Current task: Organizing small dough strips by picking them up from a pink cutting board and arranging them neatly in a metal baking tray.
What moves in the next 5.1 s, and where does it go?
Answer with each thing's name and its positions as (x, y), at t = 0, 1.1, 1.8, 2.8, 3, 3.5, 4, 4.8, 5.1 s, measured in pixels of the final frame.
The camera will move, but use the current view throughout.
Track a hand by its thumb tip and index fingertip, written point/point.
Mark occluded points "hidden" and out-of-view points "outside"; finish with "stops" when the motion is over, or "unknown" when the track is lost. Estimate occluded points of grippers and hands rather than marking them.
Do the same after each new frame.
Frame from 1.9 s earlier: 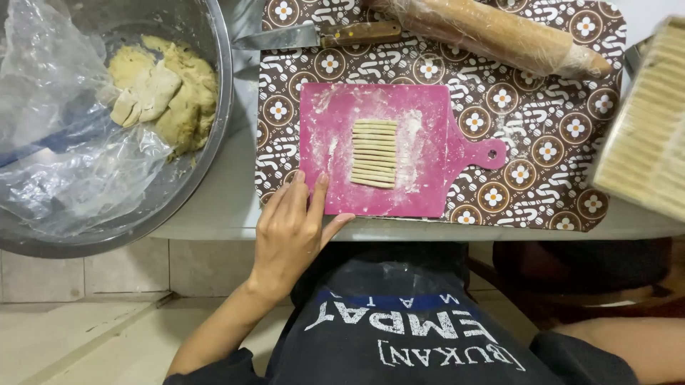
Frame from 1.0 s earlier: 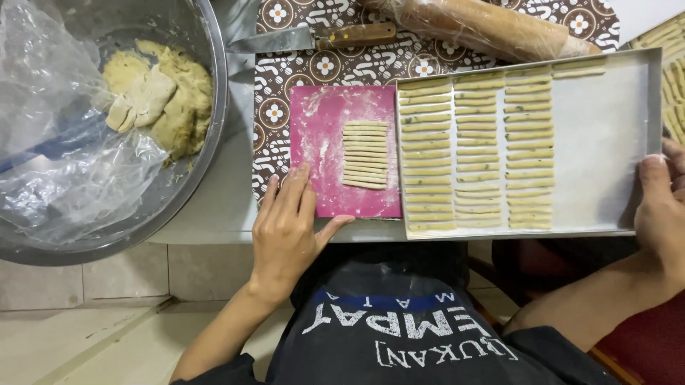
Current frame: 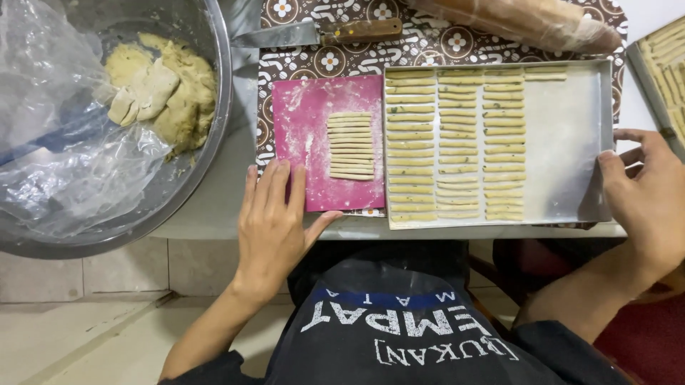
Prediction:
dough strip: (349, 114) (351, 118) (351, 118) (351, 115) (455, 89) (544, 98) (540, 91) stops
left hand: (343, 211)/(300, 170) (345, 123)/(338, 117) (332, 114)/(335, 109) (323, 118)/(326, 113) (322, 119)/(326, 111) (325, 116)/(327, 108) (325, 115)/(329, 111) (514, 140)/(527, 101) (521, 128)/(513, 97)
right hand: (611, 153)/(616, 134) (588, 133)/(589, 111) (424, 123)/(417, 112) (371, 112)/(379, 100) (439, 102)/(437, 89) (566, 102)/(573, 88) (542, 92)/(546, 85) (562, 92)/(571, 83) (565, 89)/(575, 81)

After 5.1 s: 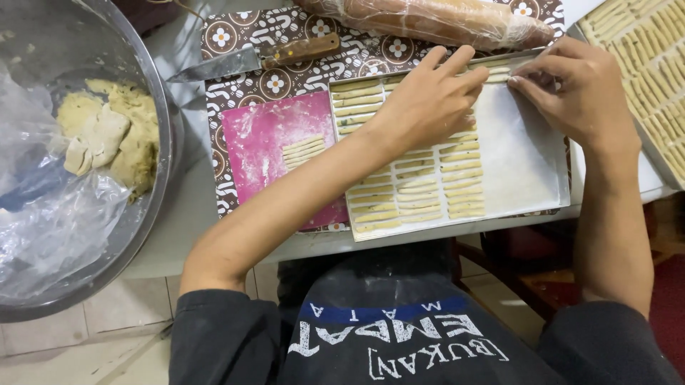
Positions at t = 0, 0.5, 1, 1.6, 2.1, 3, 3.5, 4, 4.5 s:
left hand: (473, 123)/(462, 94) (477, 125)/(469, 92) (323, 160)/(310, 124) (295, 239)/(252, 148) (284, 240)/(243, 148) (304, 145)/(307, 137) (314, 146)/(316, 144) (293, 147)/(296, 140) (283, 166)/(281, 151)
right hand: (512, 79)/(519, 70) (511, 79)/(517, 69) (556, 90)/(558, 85) (553, 90)/(554, 89) (553, 88)/(555, 85) (450, 108)/(446, 96) (466, 113)/(444, 100) (425, 128)/(421, 114) (326, 150)/(314, 126)

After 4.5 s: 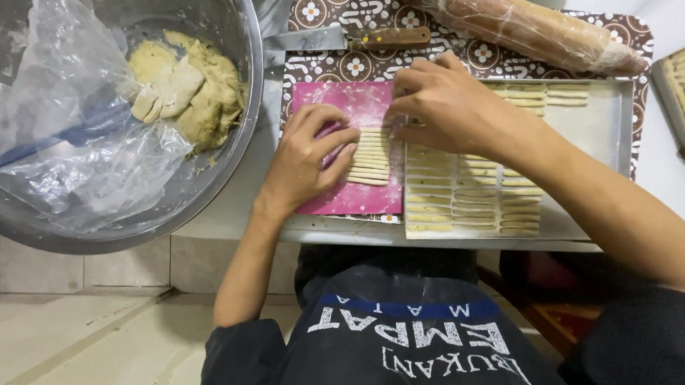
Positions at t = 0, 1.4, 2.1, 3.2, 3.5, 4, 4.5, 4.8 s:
dough strip: (370, 129) (372, 124) (375, 121) (527, 106) (559, 116) (559, 124) (559, 113) (559, 115)
left hand: (356, 149)/(357, 133) (358, 148)/(358, 131) (358, 148)/(355, 130) (356, 144)/(354, 124) (356, 139)/(355, 122) (356, 138)/(359, 121) (375, 143)/(375, 125) (519, 169)/(526, 145)
right hand: (397, 140)/(389, 115) (385, 125)/(386, 108) (377, 119)/(387, 111) (532, 111)/(526, 107) (576, 130)/(574, 120) (559, 131)/(564, 120) (577, 121)/(583, 107) (586, 131)/(597, 119)

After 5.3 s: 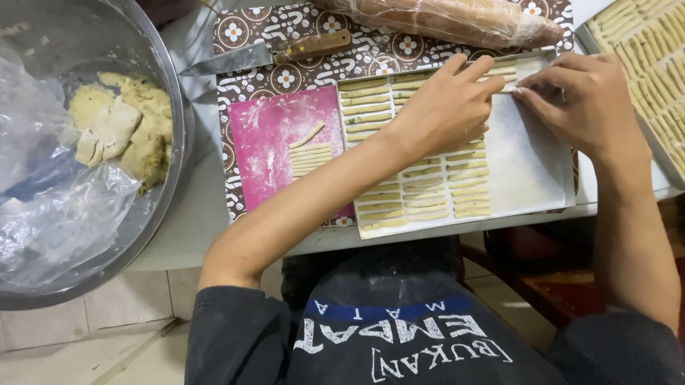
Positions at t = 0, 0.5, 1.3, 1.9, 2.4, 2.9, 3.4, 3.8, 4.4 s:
metal baking tray: (456, 143) (456, 143) (456, 143) (456, 143) (457, 142) (456, 144) (439, 143) (422, 143) (429, 142)
pink cutting board: (304, 156) (304, 156) (304, 156) (304, 156) (304, 156) (305, 157) (292, 156) (275, 156) (275, 154)
dough strip: (501, 90) (500, 87) (501, 87) (499, 86) (466, 92) stops
dough strip: (307, 135) (307, 135) (307, 135) (307, 135) (307, 135) (307, 135) (307, 135) (307, 135) (281, 128)
left hand: (485, 126)/(468, 114) (483, 123)/(462, 115) (483, 109)/(465, 96) (476, 113)/(465, 105) (425, 141)/(428, 90) (338, 223)/(285, 138) (307, 226)/(260, 140) (288, 225)/(241, 144) (288, 125)/(283, 130)
right hand: (515, 93)/(527, 86) (514, 89)/(527, 80) (526, 87)/(540, 76) (516, 89)/(528, 75) (556, 79)/(563, 60) (556, 81)/(556, 65) (538, 82)/(538, 68) (520, 84)/(521, 67) (523, 73)/(525, 54)

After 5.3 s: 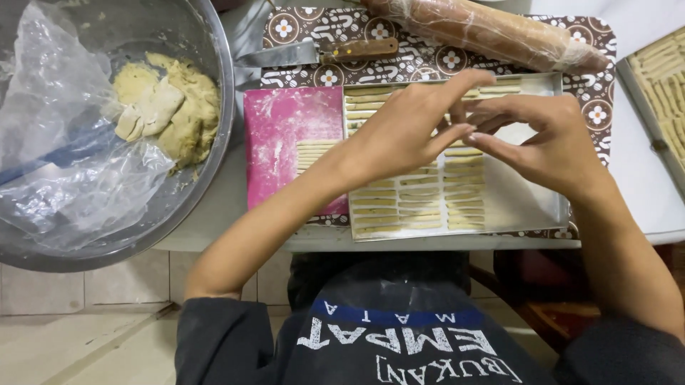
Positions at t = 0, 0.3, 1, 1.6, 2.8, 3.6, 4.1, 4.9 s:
dough strip: (469, 133) (499, 118) (501, 121) (500, 112) stops
left hand: (469, 134)/(494, 82) (499, 119)/(522, 71) (488, 160)/(475, 137) (491, 159)/(466, 131) (497, 163)/(474, 125) (484, 138)/(477, 111) (489, 143)/(478, 111) (494, 144)/(500, 108)
right hand: (466, 140)/(466, 118) (495, 121)/(498, 110) (519, 129)/(523, 117) (518, 117)/(526, 107) stops

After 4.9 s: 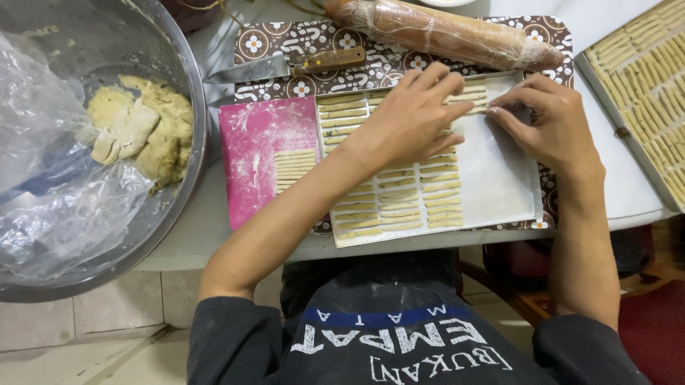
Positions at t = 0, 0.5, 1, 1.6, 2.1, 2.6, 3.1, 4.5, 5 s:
dough strip: (294, 152) (294, 152) (297, 151) (298, 147) (446, 134) (469, 127) (476, 126) (471, 118) (471, 118)
left hand: (463, 142)/(466, 109) (294, 149)/(292, 133) (296, 162)/(292, 156) (294, 154)/(298, 144) (453, 138)/(456, 127) (442, 121)/(457, 125) (462, 161)/(448, 141) (460, 158)/(441, 139) (461, 155)/(444, 133)
right hand: (488, 112)/(494, 102) (506, 96)/(508, 95) (505, 99)/(508, 99) (504, 99)/(507, 98) (463, 162)/(452, 118) (488, 135)/(489, 123) (492, 132)/(498, 120) (487, 124)/(499, 115) (487, 123)/(498, 113)

